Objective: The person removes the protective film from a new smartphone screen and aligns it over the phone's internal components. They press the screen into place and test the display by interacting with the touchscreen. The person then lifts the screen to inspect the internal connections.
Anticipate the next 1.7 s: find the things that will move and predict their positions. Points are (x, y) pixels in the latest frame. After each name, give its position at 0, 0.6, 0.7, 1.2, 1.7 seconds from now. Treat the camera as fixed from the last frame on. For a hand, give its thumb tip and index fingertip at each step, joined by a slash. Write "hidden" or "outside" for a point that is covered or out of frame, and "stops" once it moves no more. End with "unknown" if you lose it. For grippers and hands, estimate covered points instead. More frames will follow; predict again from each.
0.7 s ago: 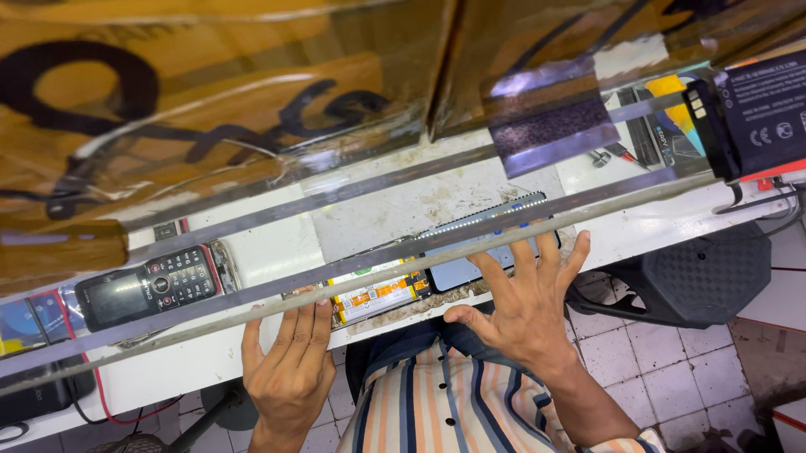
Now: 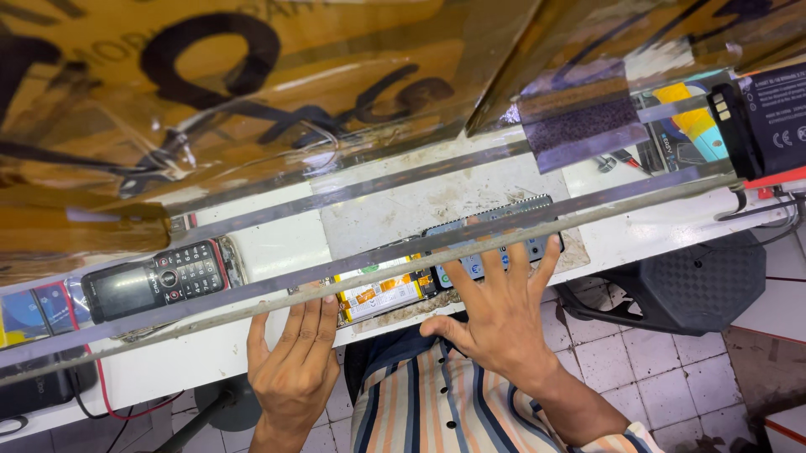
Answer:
right hand: (422, 328)/(444, 255) (507, 281)/(530, 234) (522, 293)/(539, 242) (529, 262)/(552, 214) (564, 311)/(571, 247)

